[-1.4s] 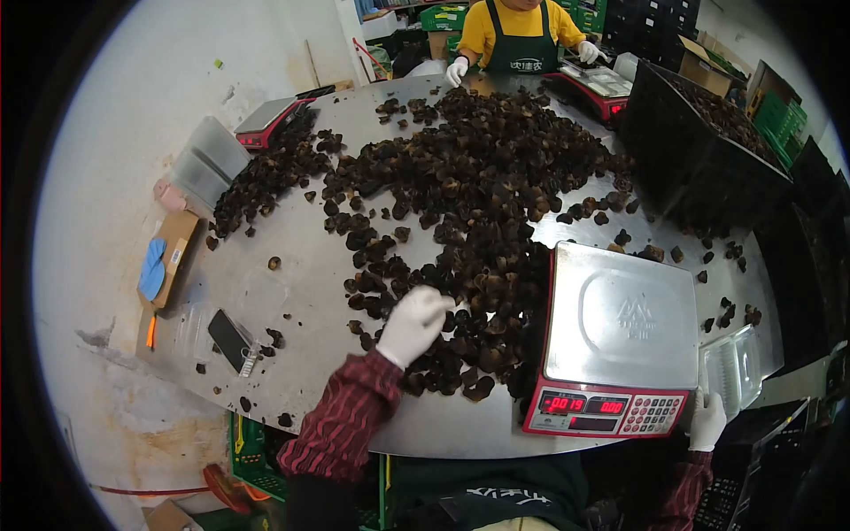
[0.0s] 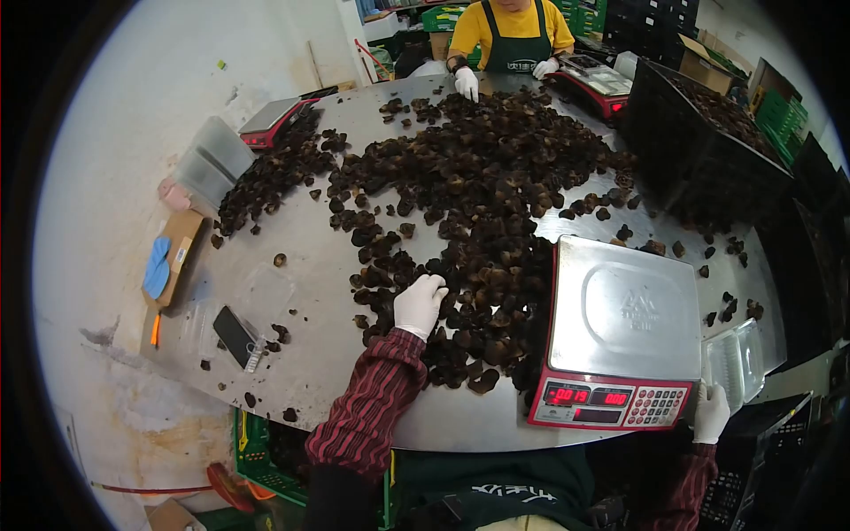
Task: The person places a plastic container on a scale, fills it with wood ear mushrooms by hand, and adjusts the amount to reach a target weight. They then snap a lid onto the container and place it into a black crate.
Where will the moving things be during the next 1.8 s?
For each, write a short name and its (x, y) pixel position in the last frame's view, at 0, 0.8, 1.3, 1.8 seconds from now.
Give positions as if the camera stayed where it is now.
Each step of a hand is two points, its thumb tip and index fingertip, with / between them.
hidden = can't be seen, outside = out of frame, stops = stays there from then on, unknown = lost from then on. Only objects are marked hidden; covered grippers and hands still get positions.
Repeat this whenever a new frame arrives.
dark wood ear mushroom piece: hidden (382, 344) (340, 355) hidden
left hand: (444, 291)/(440, 283) (373, 351)/(372, 337) (331, 349)/(329, 352) (447, 342)/(452, 308)

